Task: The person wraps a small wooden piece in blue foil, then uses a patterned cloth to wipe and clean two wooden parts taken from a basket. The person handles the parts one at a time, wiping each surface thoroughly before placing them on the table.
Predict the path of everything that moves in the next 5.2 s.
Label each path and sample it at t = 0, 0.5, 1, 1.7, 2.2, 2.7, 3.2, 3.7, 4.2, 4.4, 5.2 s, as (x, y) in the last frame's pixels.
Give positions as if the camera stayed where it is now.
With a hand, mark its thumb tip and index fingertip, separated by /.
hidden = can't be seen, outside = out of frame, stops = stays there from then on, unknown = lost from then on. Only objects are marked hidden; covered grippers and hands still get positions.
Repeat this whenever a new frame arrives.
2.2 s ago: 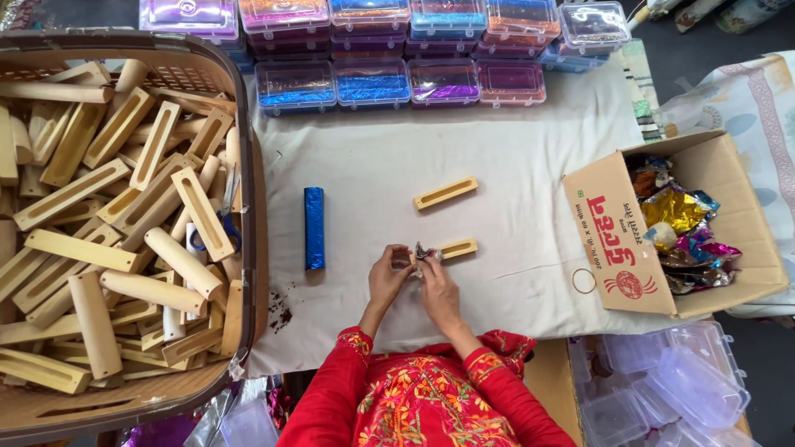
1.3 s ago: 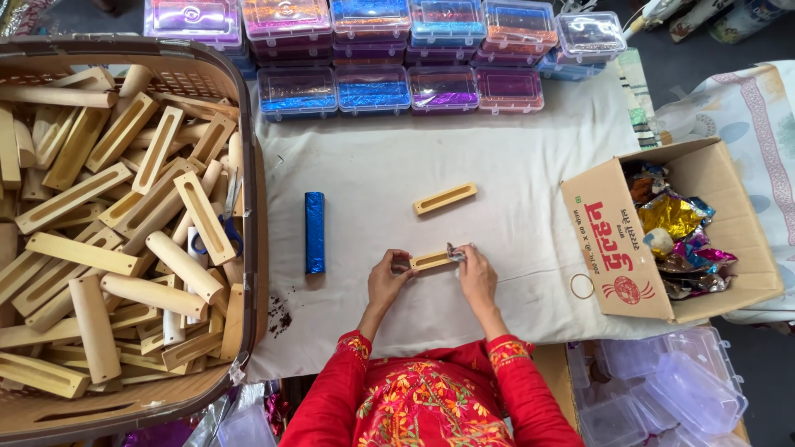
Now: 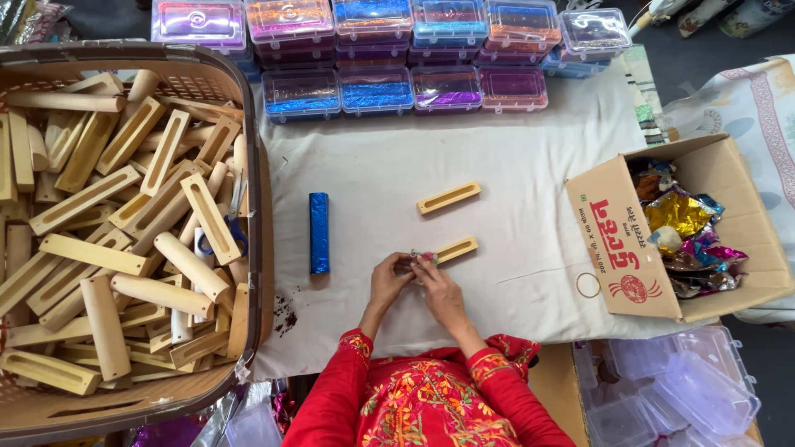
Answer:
small patterned cloth: (421, 260) (420, 264) (421, 262) (424, 264) (416, 263) (431, 261) (457, 253) (472, 253) (470, 251) (447, 259) (427, 263)
right hand: (431, 284)/(414, 264) (432, 280)/(424, 258) (433, 273)/(426, 261) (438, 276)/(430, 260) (432, 285)/(418, 260) (438, 271)/(433, 260) (462, 265)/(454, 255) (476, 264)/(469, 249) (476, 270)/(462, 248) (453, 273)/(449, 257) (442, 277)/(429, 260)

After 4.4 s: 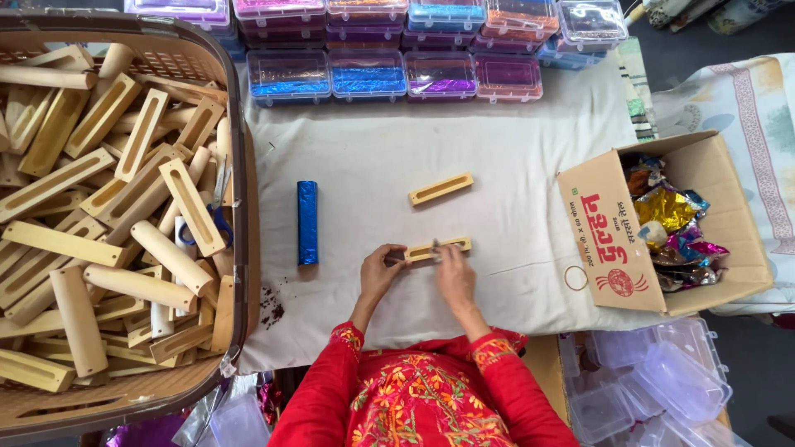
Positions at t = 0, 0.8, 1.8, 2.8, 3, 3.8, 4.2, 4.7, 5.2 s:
slotted wooden piece: (437, 251) (436, 247) (413, 190) (388, 179) stops
slotted wooden piece: (441, 189) (441, 189) (441, 189) (440, 218) (443, 243) (446, 254) stops
small patterned cloth: (439, 250) (418, 254) (484, 255) (483, 253) (483, 256) (453, 256) (460, 256) (467, 244) (464, 252)
left hand: (409, 264)/(404, 249) (407, 263)/(402, 248) (388, 216)/(384, 195) (425, 240)/(418, 227) (417, 255)/(415, 243) (414, 259)/(417, 251) stops
right hand: (444, 264)/(440, 248) (434, 268)/(420, 251) (491, 270)/(492, 252) (491, 266)/(492, 249) (490, 268)/(490, 250) (463, 260)/(459, 249) (467, 259)/(459, 250) (474, 259)/(467, 238) (472, 263)/(458, 248)

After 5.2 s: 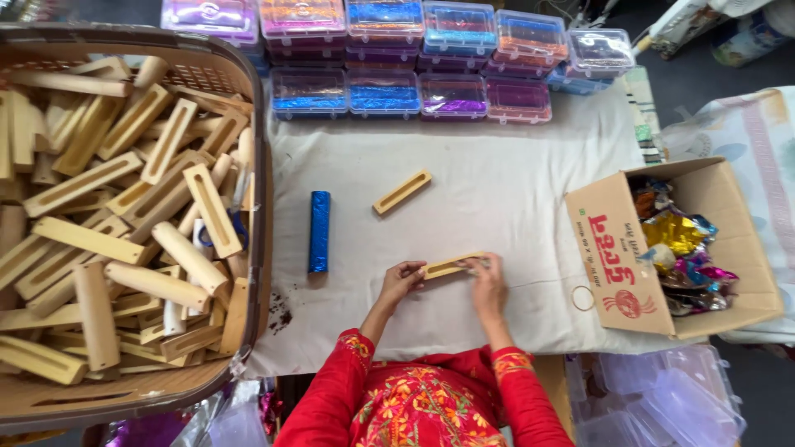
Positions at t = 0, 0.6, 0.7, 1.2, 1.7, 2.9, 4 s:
small patterned cloth: (473, 264) (473, 270) (461, 270) (435, 282) (435, 279) (468, 261) (449, 268)
right hand: (482, 275)/(468, 260) (480, 275)/(475, 258) (465, 279)/(462, 263) (440, 286)/(435, 271) (438, 282)/(432, 267) (468, 276)/(466, 250) (450, 274)/(444, 261)

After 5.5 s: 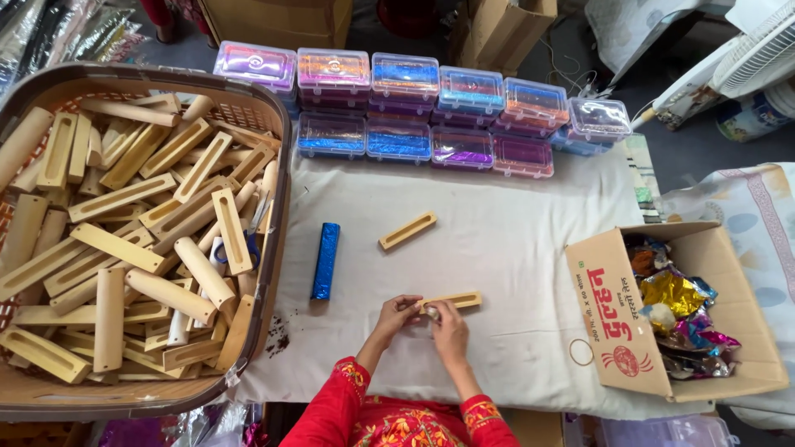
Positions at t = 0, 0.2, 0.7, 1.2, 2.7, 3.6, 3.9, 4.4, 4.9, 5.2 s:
small patterned cloth: (431, 312) (446, 309) (436, 298) (448, 302) (451, 302) (438, 301) (441, 297) (428, 312) (422, 303) (453, 304)
right hand: (435, 317)/(431, 304) (451, 314)/(441, 303) (446, 319)/(436, 292) (452, 313)/(445, 296) (453, 305)/(449, 295) (436, 306)/(434, 298) (441, 298)/(437, 293) (433, 313)/(430, 305) (432, 327)/(419, 297) (451, 316)/(451, 295)

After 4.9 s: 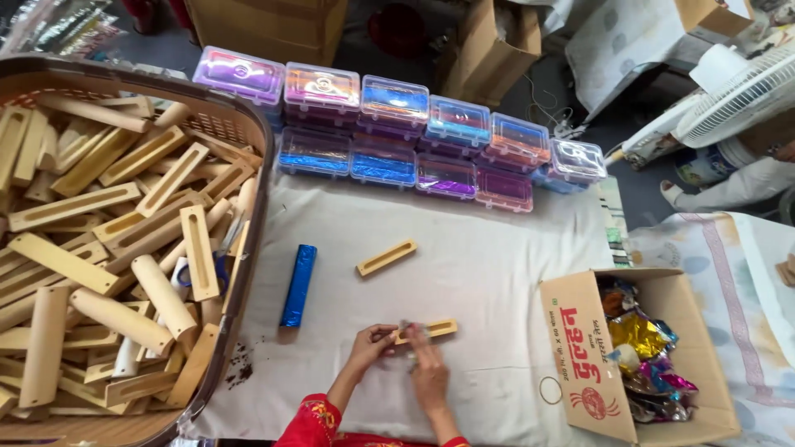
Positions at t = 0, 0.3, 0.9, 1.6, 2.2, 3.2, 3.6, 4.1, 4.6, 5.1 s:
small patterned cloth: (409, 333) (440, 335) (431, 338) (405, 337) (428, 341) (479, 346) (418, 331) (429, 334) (466, 334) (473, 331)
right hand: (418, 358)/(405, 327) (437, 348)/(438, 326) (432, 339)/(430, 333) (414, 362)/(401, 330) (429, 358)/(425, 334) (460, 375)/(475, 349) (419, 352)/(421, 332) (428, 339)/(434, 326) (460, 356)/(467, 338) (474, 330)/(477, 324)

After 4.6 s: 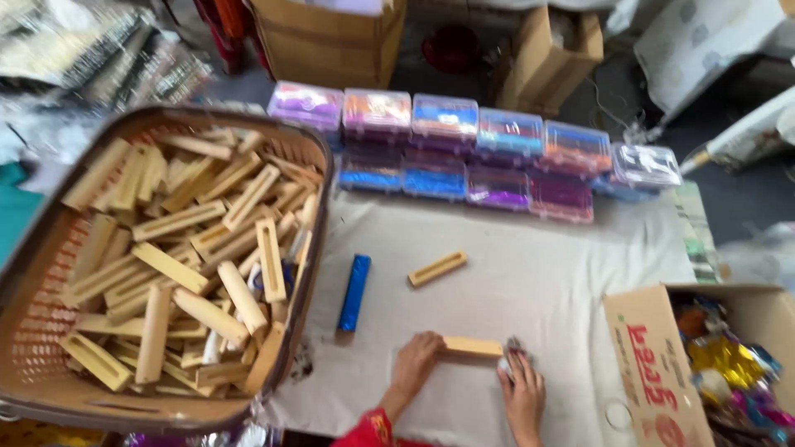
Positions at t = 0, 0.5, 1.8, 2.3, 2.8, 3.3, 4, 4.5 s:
small patterned cloth: (511, 354) (519, 351) (487, 331) (476, 332) (458, 338) (446, 344) (485, 335) (459, 337)
right hand: (504, 376)/(512, 358) (520, 350)/(523, 344) (488, 357)/(478, 332) (487, 360)/(476, 332) (474, 362)/(460, 337) (459, 363)/(448, 339) (493, 352)/(485, 333) (471, 358)/(462, 339)

